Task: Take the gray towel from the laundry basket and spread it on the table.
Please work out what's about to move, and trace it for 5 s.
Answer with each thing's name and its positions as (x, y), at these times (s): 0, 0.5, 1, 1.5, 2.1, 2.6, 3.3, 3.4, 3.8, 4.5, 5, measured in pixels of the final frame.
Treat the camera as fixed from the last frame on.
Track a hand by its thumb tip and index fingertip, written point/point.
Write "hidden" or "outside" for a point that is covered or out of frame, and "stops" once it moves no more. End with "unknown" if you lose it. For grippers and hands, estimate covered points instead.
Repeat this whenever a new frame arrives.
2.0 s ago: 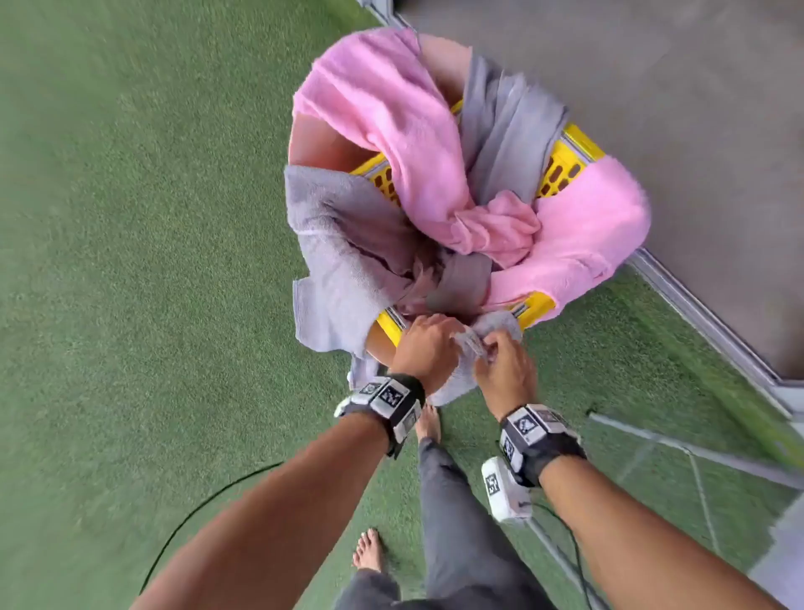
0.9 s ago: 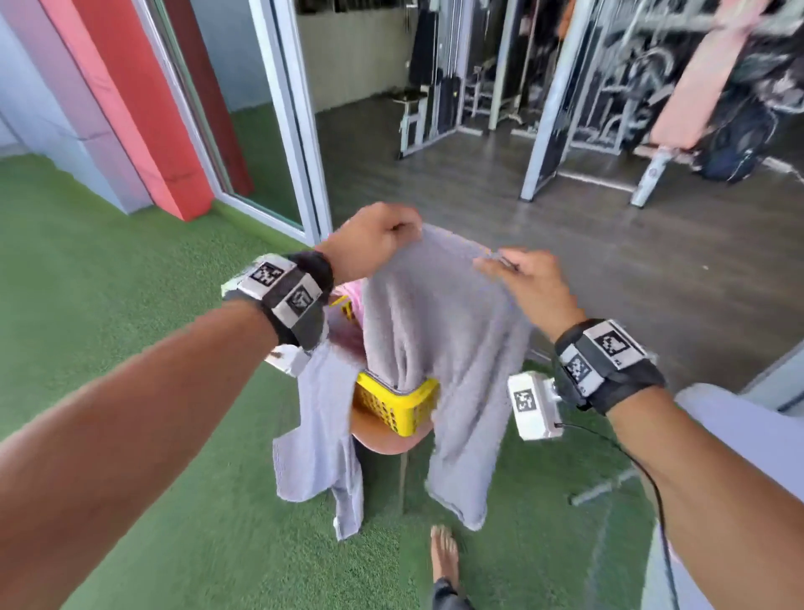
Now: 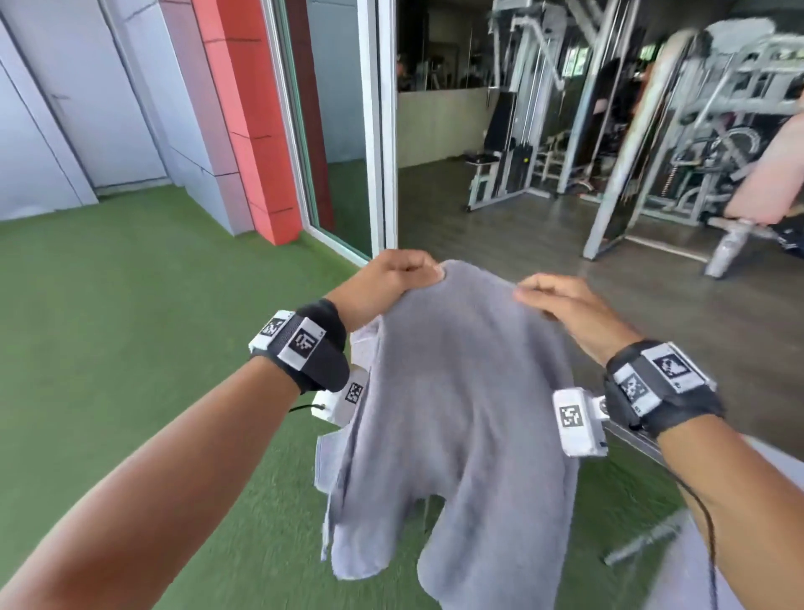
gray towel: (459, 428) (403, 449) (387, 415) (400, 426) (389, 416) (389, 419) (397, 412) (405, 410) (388, 410) (359, 415) (357, 404)
left hand: (442, 276)/(434, 292) (431, 319)/(431, 322) (406, 293)/(422, 302) (416, 297)/(415, 320) (378, 245)/(388, 262) (411, 282)/(427, 297) (396, 259)/(405, 279) (415, 289)/(420, 310) (398, 293)/(418, 314) (368, 313)/(376, 339) (344, 300)/(359, 317)
right hand: (508, 289)/(514, 303) (429, 318)/(428, 323) (420, 297)/(422, 317) (430, 268)/(415, 288) (412, 303)/(406, 322) (409, 271)/(397, 284) (410, 303)/(412, 329) (422, 273)/(423, 296) (407, 276)/(405, 298) (369, 300)/(369, 318) (368, 324)/(382, 344)

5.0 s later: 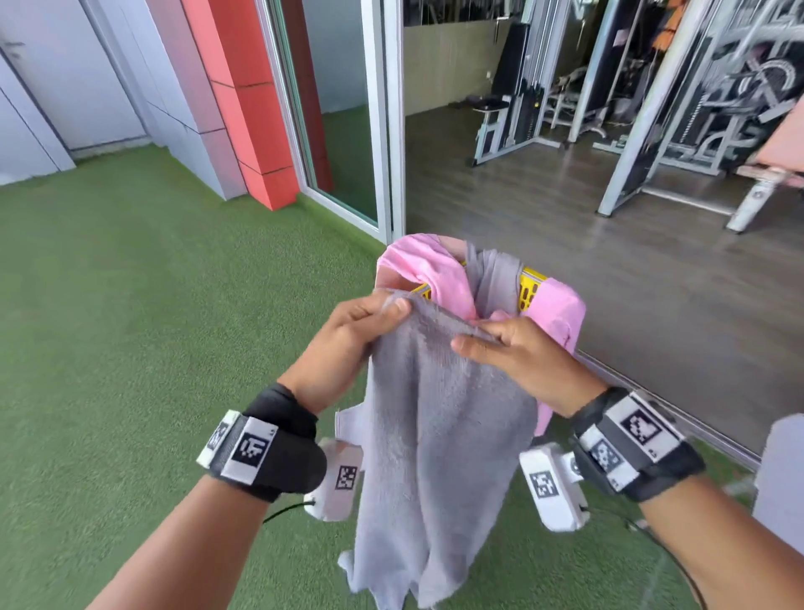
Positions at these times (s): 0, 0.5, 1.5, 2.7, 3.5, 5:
gray towel: (440, 440) (439, 416) (424, 422) (427, 413) (505, 425) outside
left hand: (413, 308)/(428, 325) (444, 312)/(443, 338) (409, 262)/(427, 298) (404, 266)/(391, 300) (509, 280)/(515, 290) outside
right hand: (449, 340)/(457, 359) (428, 290)/(436, 304) (423, 281)/(417, 277) (448, 310)/(444, 323) (593, 349)/(589, 359) outside

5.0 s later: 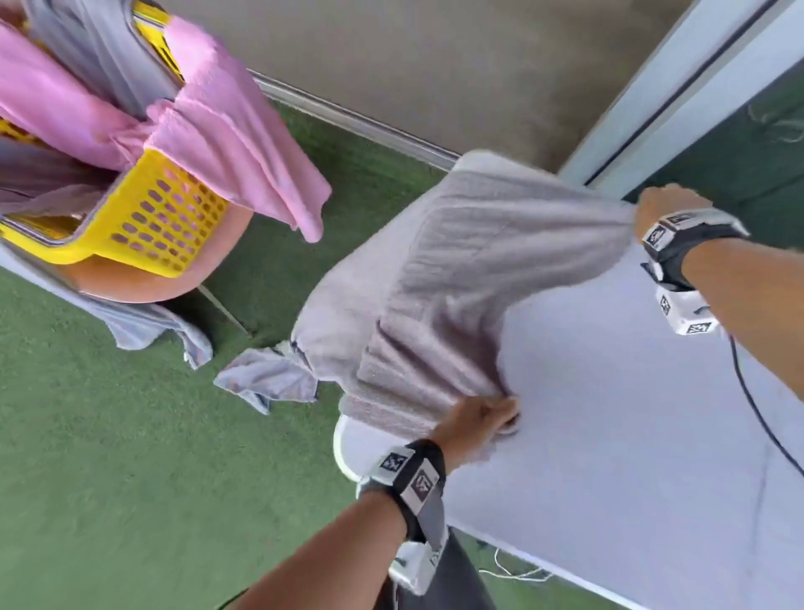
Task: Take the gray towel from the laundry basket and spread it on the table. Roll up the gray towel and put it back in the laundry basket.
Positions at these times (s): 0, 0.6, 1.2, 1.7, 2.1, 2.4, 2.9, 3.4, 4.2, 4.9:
gray towel: (421, 289) (459, 327) (564, 386) outside outside outside outside outside outside (719, 462)
left hand: (522, 403)/(512, 427) (481, 453)/(474, 365) (713, 564)/(684, 461) outside outside outside outside outside outside (403, 452)/(433, 421)
right hand: (657, 241)/(654, 222) (495, 288)/(512, 243) (704, 386)/(713, 337) outside outside outside outside outside outside (546, 554)/(541, 519)

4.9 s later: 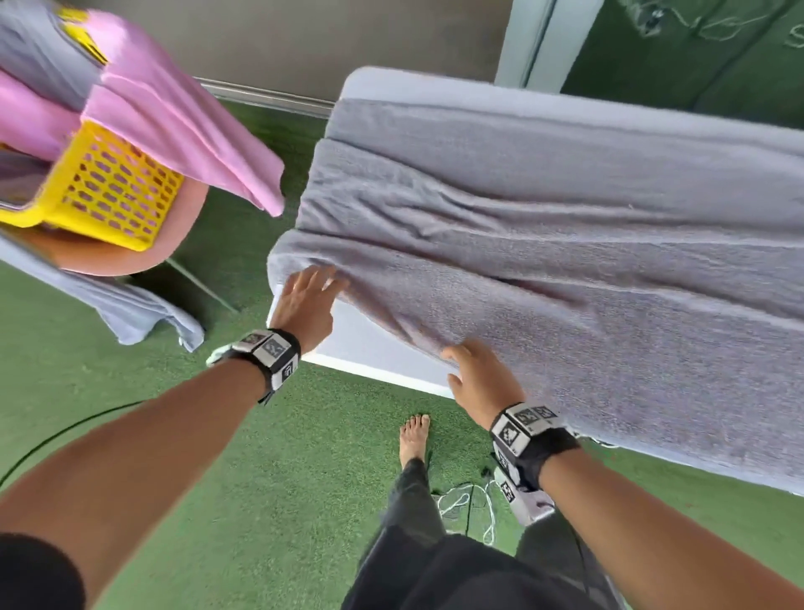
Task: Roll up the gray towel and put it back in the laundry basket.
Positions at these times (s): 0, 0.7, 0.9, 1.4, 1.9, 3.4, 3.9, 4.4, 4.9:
gray towel: (590, 270) (560, 259) (573, 265) (555, 285) (570, 286) (570, 286) (566, 279) (585, 272) (560, 237)
left hand: (318, 312)/(342, 286) (308, 288)/(316, 279) (301, 285)/(311, 286) (251, 381)/(259, 373) unknown
right hand: (450, 374)/(445, 349) (461, 358)/(454, 348) (458, 358)/(457, 352) (438, 424)/(430, 417) unknown

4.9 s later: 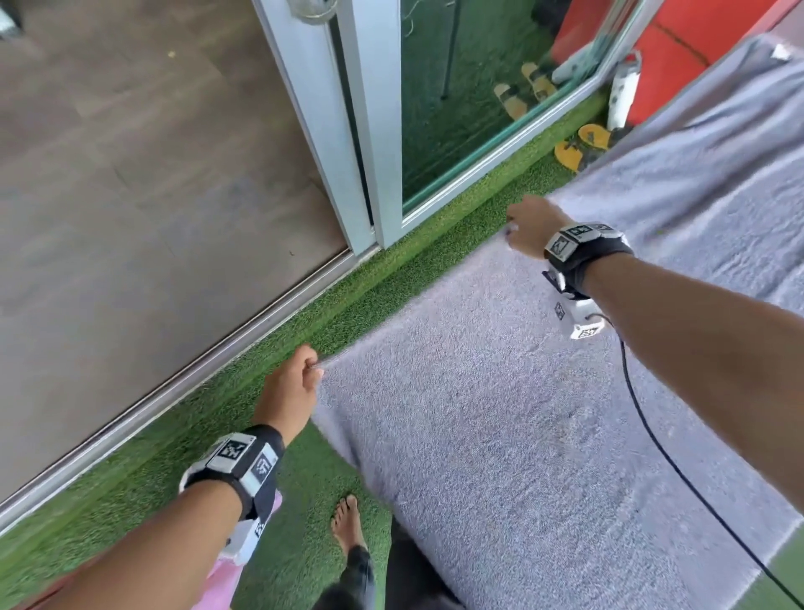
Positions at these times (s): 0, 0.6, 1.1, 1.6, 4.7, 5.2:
gray towel: (609, 333) (618, 351) (618, 351) (618, 351) hidden hidden
left hand: (313, 368)/(319, 367) (312, 447)/(305, 434) unknown
right hand: (510, 229)/(519, 235) (485, 326)/(475, 307) unknown

